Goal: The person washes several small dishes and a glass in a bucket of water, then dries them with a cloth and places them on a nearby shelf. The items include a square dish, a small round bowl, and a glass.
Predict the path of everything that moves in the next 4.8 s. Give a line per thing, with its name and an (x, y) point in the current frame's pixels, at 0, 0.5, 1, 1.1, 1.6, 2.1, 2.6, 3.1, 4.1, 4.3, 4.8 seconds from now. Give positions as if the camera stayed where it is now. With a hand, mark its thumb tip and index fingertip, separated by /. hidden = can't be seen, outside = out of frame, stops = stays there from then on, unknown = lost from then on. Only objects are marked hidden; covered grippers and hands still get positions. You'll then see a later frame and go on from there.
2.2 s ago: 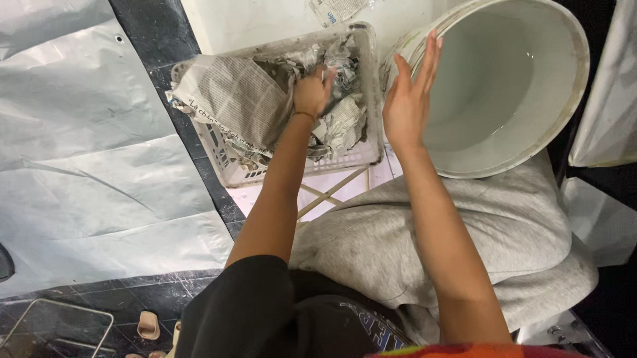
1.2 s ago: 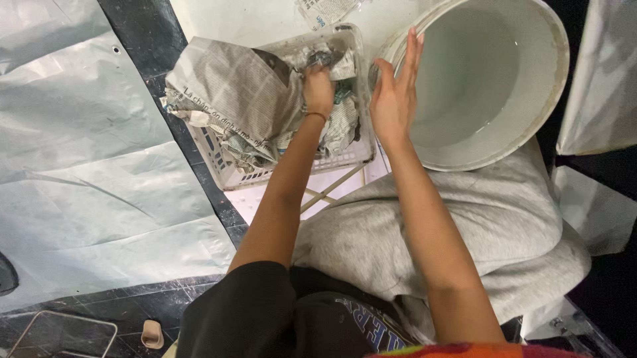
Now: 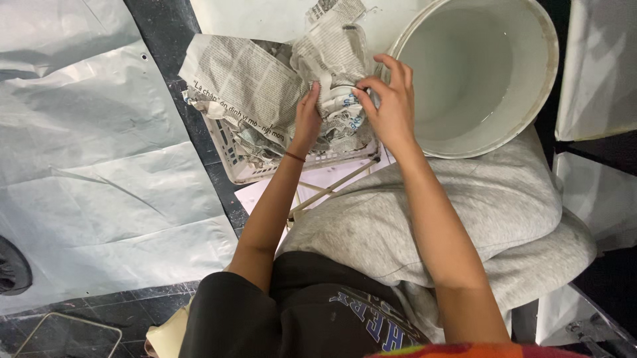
small round bowl, white inside with green striped outside: hidden (366, 78) (361, 84) (353, 83) (354, 89) (433, 72) (427, 84) (434, 81) (430, 79) (427, 74) (424, 68)
large newspaper sheet with headline: (242, 85) (242, 85) (244, 105) (243, 106) (239, 95) (269, 85) stops
crumpled newspaper wrapper: (334, 70) (325, 82) (301, 102) (298, 100) (295, 91) (326, 86) stops
left hand: (315, 88)/(330, 91) (307, 85)/(303, 86) (286, 120)/(277, 103) (287, 126)/(277, 111) (296, 112)/(284, 92) (407, 94)/(403, 64) (424, 71)/(415, 71) (430, 48)/(446, 63) (427, 52)/(439, 53) (415, 54)/(424, 61) (405, 52)/(410, 56)
right hand: (354, 94)/(360, 89) (386, 73)/(388, 73) (379, 73)/(383, 73) (372, 71)/(376, 70) (369, 77)/(374, 73) (460, 57)/(454, 63) (438, 86)/(445, 83) (450, 71)/(455, 72) (441, 75)/(444, 74) (422, 81)/(442, 72) (436, 74)/(440, 69)

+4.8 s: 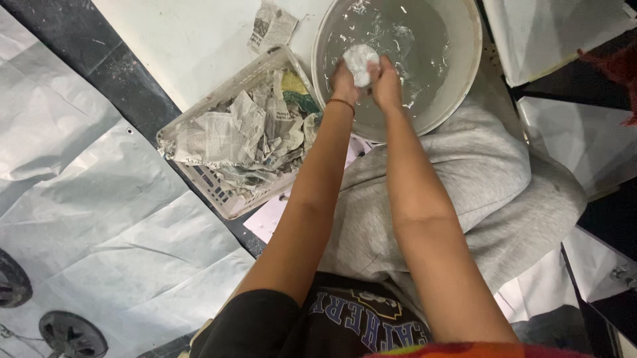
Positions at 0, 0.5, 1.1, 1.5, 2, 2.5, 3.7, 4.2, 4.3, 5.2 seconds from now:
small round bowl, white inside with green striped outside: (360, 65) (358, 71) (377, 58) (376, 52) (378, 50) (375, 55) (401, 55) (421, 55) (426, 46) hidden
maroon cloth: (615, 72) (615, 72) (615, 72) (615, 72) (615, 72) (615, 72) (615, 72) outside outside (508, 123)
left hand: (340, 57)/(349, 57) (357, 46)/(367, 44) (361, 51)/(372, 55) (373, 44)/(378, 53) (374, 45)/(379, 51) (370, 38)/(375, 46) (392, 67)/(394, 59) (417, 48)/(404, 39) (416, 38)/(412, 34) (457, 116)/(472, 81)
right hand: (368, 67)/(373, 61) (370, 70)/(360, 65) (398, 52)/(393, 63) (378, 48)/(389, 50) (381, 50)/(388, 61) (374, 62)/(380, 47) (406, 66)/(405, 48) outside outside outside

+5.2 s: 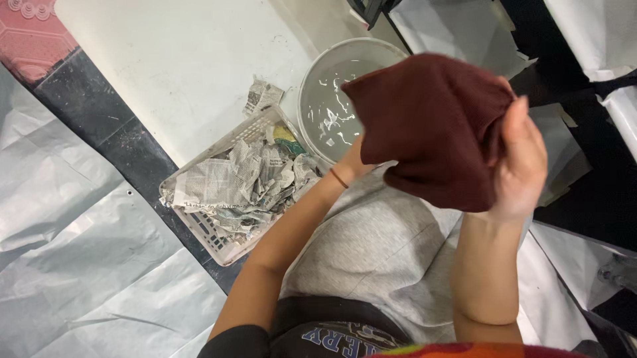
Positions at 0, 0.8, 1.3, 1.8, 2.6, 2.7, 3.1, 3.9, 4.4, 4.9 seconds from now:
small round bowl, white inside with green striped outside: hidden hidden hidden hidden hidden hidden hidden (374, 129) (391, 136) (407, 144)
maroon cloth: (433, 127) (346, 126) (366, 122) (345, 139) (340, 149) (344, 145) (349, 128) (346, 134) (368, 130) (372, 151)
left hand: (403, 136)/(408, 111) (340, 120)/(345, 102) (349, 114)/(370, 105) (341, 126)/(338, 117) (325, 128)/(320, 115) (330, 131)/(326, 113) (323, 134)/(330, 113) (312, 140)/(349, 116) (348, 149)/(372, 124) (328, 136)/(350, 132)
right hand: (529, 105)/(486, 76) (368, 139)/(376, 118) (344, 164)/(352, 139) (342, 158)/(357, 117) (353, 139)/(356, 118) (361, 139)/(366, 116) (370, 117)/(368, 105) (343, 163)/(370, 131) (391, 121)/(399, 113) (419, 156)/(419, 142)

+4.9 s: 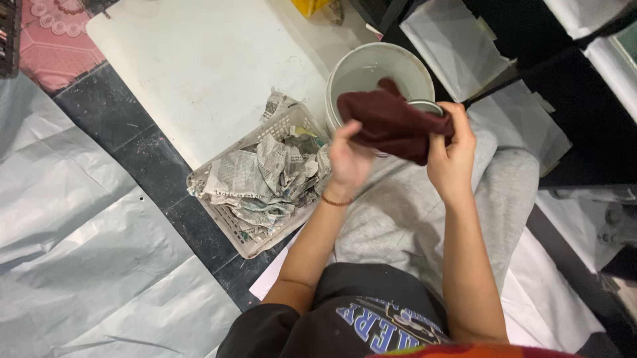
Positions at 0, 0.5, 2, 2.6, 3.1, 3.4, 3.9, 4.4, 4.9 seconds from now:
small round bowl, white inside with green striped outside: (423, 112) (418, 119) (402, 143) (404, 149) (406, 155) (403, 163) (400, 156) stops
maroon cloth: (393, 122) (397, 142) (482, 171) (428, 176) (421, 165) (451, 152) (484, 189) (502, 215) (416, 169)
left hand: (351, 119)/(372, 112) (366, 99)/(396, 84) (379, 118)/(397, 114) (389, 130)/(444, 124) (384, 130)/(422, 100) (391, 133)/(426, 106) (378, 131)/(413, 108) (372, 128)/(409, 108) (372, 136)/(407, 118)
right hand: (433, 122)/(433, 109) (433, 136)/(437, 118) (542, 185)/(519, 149) (430, 166)/(459, 149) (427, 162)/(445, 160) (481, 151)/(488, 137) (527, 198)/(554, 193) (557, 229)/(585, 214) (393, 187)/(397, 158)

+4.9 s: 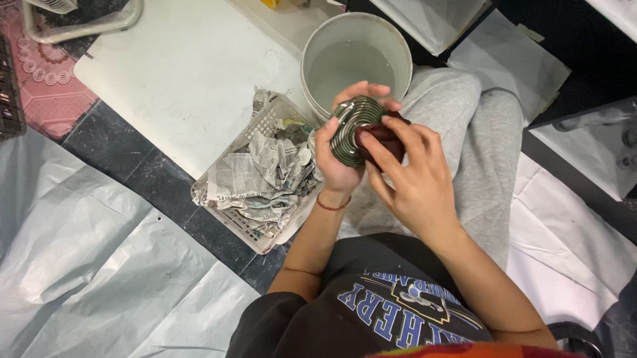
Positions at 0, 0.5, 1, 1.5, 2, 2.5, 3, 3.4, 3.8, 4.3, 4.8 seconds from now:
small round bowl, white inside with green striped outside: (358, 131) (414, 125) (550, 114) outside outside outside outside outside hidden hidden hidden
maroon cloth: (386, 142) (412, 166) (541, 168) (628, 83) outside outside outside outside outside outside hidden
crumpled newspaper wrapper: (271, 161) (271, 161) (271, 161) (271, 161) (271, 161) (271, 161) (271, 161) (271, 161) (271, 161) (271, 161) (300, 214)
left hand: (336, 120)/(368, 91) (394, 125)/(425, 93) (499, 98)/(505, 87) outside outside outside outside outside outside (325, 113)/(328, 109) (325, 198)/(321, 187)
right hand: (372, 165)/(364, 136) (432, 148)/(417, 152) (547, 134)/(564, 122) outside outside outside outside outside outside (389, 101)/(385, 94) (353, 123)/(348, 121)

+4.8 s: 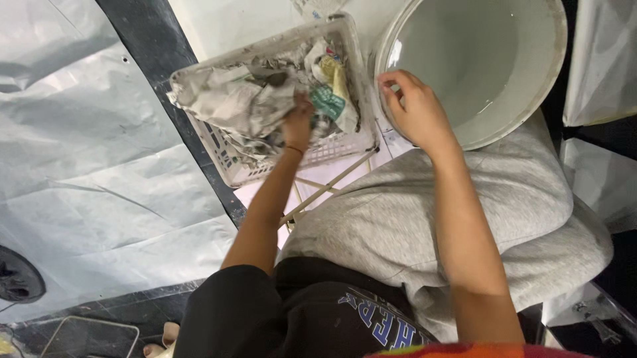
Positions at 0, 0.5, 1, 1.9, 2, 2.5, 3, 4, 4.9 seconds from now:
large newspaper sheet with headline: (221, 97) (192, 104) (215, 105) (206, 99) (203, 98) stops
crumpled newspaper wrapper: (271, 104) (244, 113) (280, 117) (295, 90) (292, 85) (256, 47) (300, 11) outside outside
small newspaper scrap: (318, 6) (318, 6) (318, 6) (318, 6) (318, 6) (318, 6) (318, 6) (318, 6) outside
crumpled newspaper bundle: (323, 127) (323, 127) (323, 127) (323, 127) (323, 127) (306, 100) (313, 107) (321, 94) (314, 87)
pale plastic basket: (277, 101) (236, 117) (268, 116) stops
left hand: (305, 113)/(308, 99) (290, 139)/(289, 127) (303, 131)/(294, 118) (318, 104)/(309, 102) (318, 101)/(309, 101) (307, 114)/(304, 99) (274, 17)/(272, 3) (303, 23)/(295, 13) (309, 1)/outside
right hand: (385, 90)/(381, 80) (303, 133)/(288, 125) (334, 135)/(339, 118) (337, 120)/(335, 113) (334, 116)/(329, 104) (313, 111)/(321, 98) (321, 115)/(333, 102) (325, 111)/(338, 101) (324, 104)/(335, 87)

